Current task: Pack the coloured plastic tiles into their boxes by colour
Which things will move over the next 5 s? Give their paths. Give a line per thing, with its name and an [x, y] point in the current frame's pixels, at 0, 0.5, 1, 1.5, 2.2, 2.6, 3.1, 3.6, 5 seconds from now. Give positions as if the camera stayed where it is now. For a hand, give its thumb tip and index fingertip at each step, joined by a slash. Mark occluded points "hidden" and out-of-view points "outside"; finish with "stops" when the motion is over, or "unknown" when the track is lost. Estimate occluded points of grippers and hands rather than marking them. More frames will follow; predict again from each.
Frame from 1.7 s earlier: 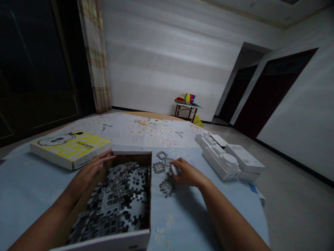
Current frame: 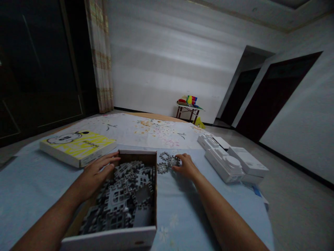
white cardboard box of grey tiles: [124, 199] [126, 199] [127, 200] [127, 200] [129, 200] [129, 199] [127, 199] [132, 198] [172, 182]
yellow cartoon box lid: [79, 146] [79, 146] [79, 146] [79, 146] [79, 146] [79, 146] [79, 146] [78, 146] [151, 148]
small stack of grey plastic tiles: [174, 162] [178, 159] [136, 166] hidden hidden hidden hidden hidden hidden
grey open-frame plastic tile: [164, 156] [164, 156] [164, 156] [164, 156] [167, 157] [154, 146] hidden hidden hidden
left hand: [115, 165]/[120, 161] [115, 165]/[120, 161] [115, 165]/[121, 161] [114, 165]/[121, 161] [114, 165]/[121, 162] [113, 165]/[121, 162] [112, 164]/[121, 160] [92, 163]/[85, 152] [167, 165]/[166, 151]
right hand: [174, 167]/[175, 157] [176, 162]/[177, 155] [154, 152]/[156, 142] [163, 173]/[161, 159] [164, 162]/[169, 151] [152, 153]/[159, 133] [150, 176]/[154, 157] [159, 179]/[150, 170] [186, 146]/[180, 144]

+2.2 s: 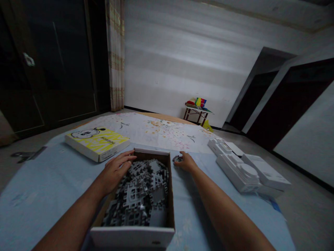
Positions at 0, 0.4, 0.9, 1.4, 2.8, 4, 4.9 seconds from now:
white cardboard box of grey tiles: [143, 197] [143, 196] [142, 196] [146, 196] [186, 184] [176, 184] [176, 184]
yellow cartoon box lid: [98, 142] [98, 142] [98, 142] [98, 141] [167, 148] [179, 159] [174, 167]
grey open-frame plastic tile: [177, 159] [170, 147] hidden hidden hidden hidden hidden
left hand: [132, 162]/[137, 160] [131, 162]/[136, 160] [130, 161]/[137, 157] [111, 158]/[105, 147] [185, 167]/[184, 153] [152, 153]/[152, 152] [150, 162]/[149, 160]
right hand: [175, 163]/[180, 152] [168, 154]/[175, 134] [166, 176]/[169, 158] [174, 180]/[164, 171] [204, 150]/[195, 147] [216, 163]/[210, 161] [206, 171]/[202, 168]

